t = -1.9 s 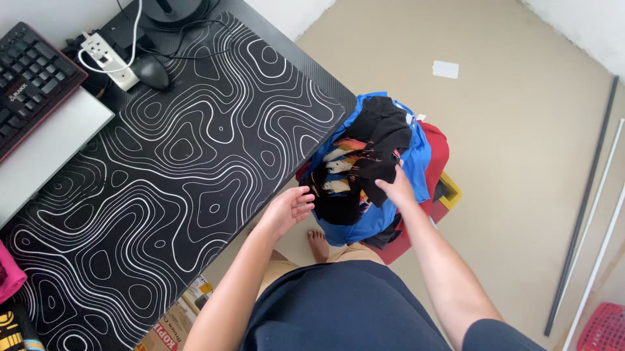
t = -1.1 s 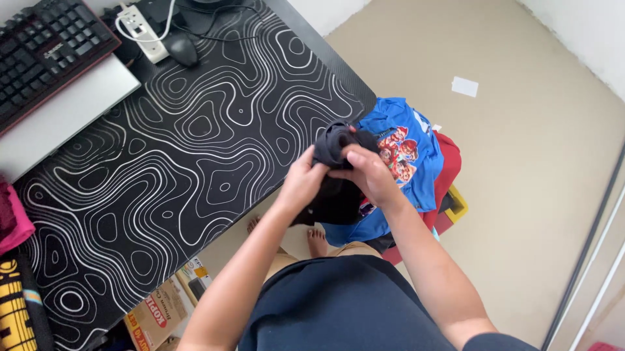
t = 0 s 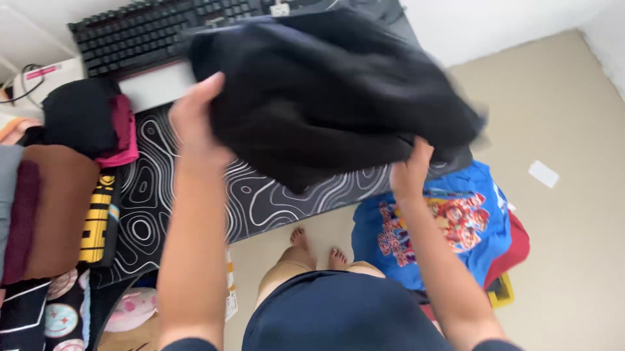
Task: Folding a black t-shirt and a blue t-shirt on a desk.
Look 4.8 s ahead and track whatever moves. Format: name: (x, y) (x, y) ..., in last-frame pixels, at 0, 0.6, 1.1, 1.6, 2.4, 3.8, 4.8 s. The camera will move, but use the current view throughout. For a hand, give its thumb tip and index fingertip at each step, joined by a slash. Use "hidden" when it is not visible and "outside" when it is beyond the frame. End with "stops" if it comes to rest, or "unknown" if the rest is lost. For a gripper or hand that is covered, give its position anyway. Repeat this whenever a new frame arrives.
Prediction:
black t-shirt with colorful print: (327, 96) (277, 140) (292, 150) (296, 159) (291, 157) (285, 134) (284, 158)
left hand: (215, 81)/(231, 74) (200, 202)/(206, 202) (179, 202)/(201, 201) (209, 189)/(186, 172) (184, 142)/(172, 132) (185, 89)/(177, 73) (191, 164)/(182, 159)
right hand: (396, 140)/(418, 120) (362, 136)/(376, 125) (420, 146)/(415, 150) (390, 159)/(404, 153) (407, 180)/(411, 177) (372, 64)/(369, 52) (386, 117)/(382, 110)

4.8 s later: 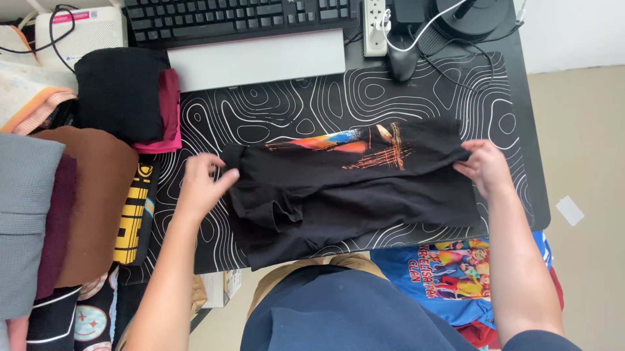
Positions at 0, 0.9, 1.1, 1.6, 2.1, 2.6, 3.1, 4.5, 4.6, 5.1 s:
black t-shirt with colorful print: (347, 185) (347, 177) (346, 171) (342, 160) (331, 162) (339, 174) (339, 174) (336, 154) stops
left hand: (241, 179)/(229, 167) (203, 137)/(228, 138) (204, 130)/(226, 129) (228, 154)/(229, 152) (248, 221)/(225, 225) (234, 230)/(238, 227) (249, 255)/(251, 241) (227, 162)/(240, 159) (227, 162)/(241, 159) (234, 180)/(225, 178)
right hand: (470, 155)/(464, 144) (461, 97)/(462, 108) (460, 91)/(465, 101) (457, 110)/(471, 107) (457, 181)/(469, 186) (486, 181)/(494, 178) (474, 196)/(477, 193) (470, 134)/(473, 126) (469, 129)/(472, 121) (466, 124)/(472, 112)

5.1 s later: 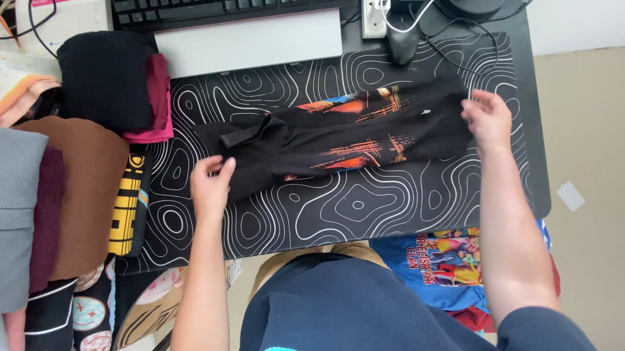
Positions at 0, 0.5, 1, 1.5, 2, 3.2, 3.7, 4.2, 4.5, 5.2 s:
black t-shirt with colorful print: (337, 135) (339, 136) (331, 160) (332, 162) (334, 169) (331, 165) (326, 166) (326, 166) (328, 166) (307, 170)
left hand: (229, 163)/(220, 161) (227, 193)/(222, 189) (202, 202)/(196, 197) (217, 205)/(204, 202) (215, 214)/(203, 207) (281, 182)/(259, 145) (382, 192)/(387, 160) (391, 196)/(398, 167) (398, 195)/(400, 166) (365, 152)/(359, 134)
right hand: (466, 106)/(471, 94) (461, 146)/(461, 153) (463, 176)/(463, 186) (455, 182)/(454, 191) (459, 182)/(463, 188) (445, 164)/(469, 152) (448, 162)/(458, 154) (442, 161)/(454, 161) (440, 159)/(443, 150) (378, 153)/(377, 131)

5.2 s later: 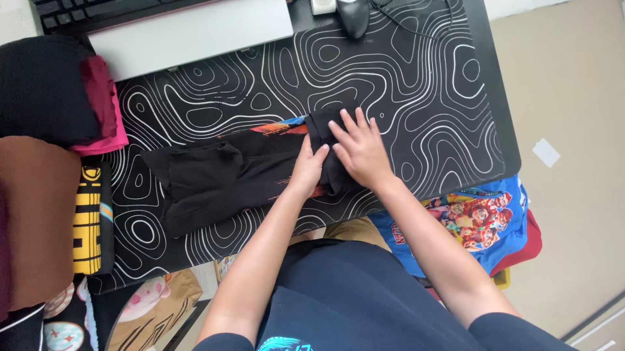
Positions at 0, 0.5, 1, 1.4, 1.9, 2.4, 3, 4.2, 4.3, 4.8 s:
black t-shirt with colorful print: (269, 171) (264, 170) (267, 169) (248, 174) (240, 179) (236, 178) (238, 179) (212, 181) (211, 183) (210, 173)
left hand: (327, 145)/(321, 126) (321, 166)/(305, 148) (328, 195)/(333, 180) (285, 154)/(302, 149) (269, 163)/(275, 162) (278, 181)/(247, 156) (316, 207)/(288, 172) (208, 205)/(208, 200) (201, 209)/(209, 203) (192, 206)/(212, 209)
right hand: (338, 145)/(334, 124) (326, 163)/(325, 137) (357, 160)/(374, 133) (319, 187)/(323, 166) (298, 208)/(281, 190) (289, 181)/(274, 164) (281, 166)/(261, 149) (199, 150)/(194, 136) (200, 151)/(193, 134) (208, 207)/(182, 185)

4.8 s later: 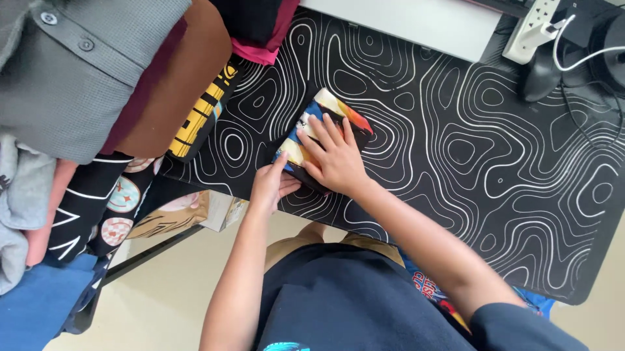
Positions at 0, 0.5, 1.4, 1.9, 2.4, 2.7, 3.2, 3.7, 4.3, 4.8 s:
black t-shirt with colorful print: (320, 137) (323, 134) (364, 178) (329, 95) outside outside outside outside outside outside
left hand: (284, 154)/(294, 166) (294, 146)/(277, 134) (377, 205)/(365, 191) (268, 119)/(289, 103) (262, 20)/(237, 9) (261, 18)/outside (259, 16)/outside (264, 35)/outside (306, 78)/(313, 75) (434, 221)/(436, 217)
right hand: (304, 165)/(298, 133) (318, 174)/(313, 154) (402, 175)/(389, 175) (365, 59)/(349, 65) outside outside outside (219, 1)/outside (332, 57)/(330, 47) (522, 254)/(520, 245)

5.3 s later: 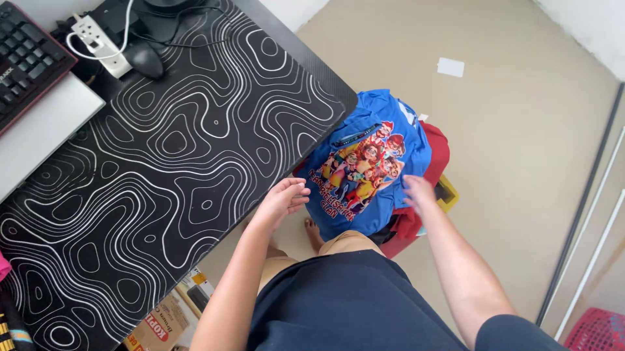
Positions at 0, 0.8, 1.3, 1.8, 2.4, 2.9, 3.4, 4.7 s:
blue t-shirt with cartoon family print: (363, 166) (372, 152) (330, 161) (316, 128) (156, 100) (191, 133) (198, 139) (195, 90)
left hand: (300, 184)/(305, 182) (320, 162)/(326, 155) (316, 134)/(330, 139) (266, 97)/(297, 102) outside/(24, 109) (123, 232)/(91, 238) (150, 212)/(128, 206) (77, 162)/(74, 164)
right hand: (404, 176)/(405, 176) (369, 178)/(364, 175) (332, 201)/(328, 192) (327, 148)/(331, 134) (273, 1)/outside (280, 115)/(267, 104) (282, 70)/(295, 63) outside

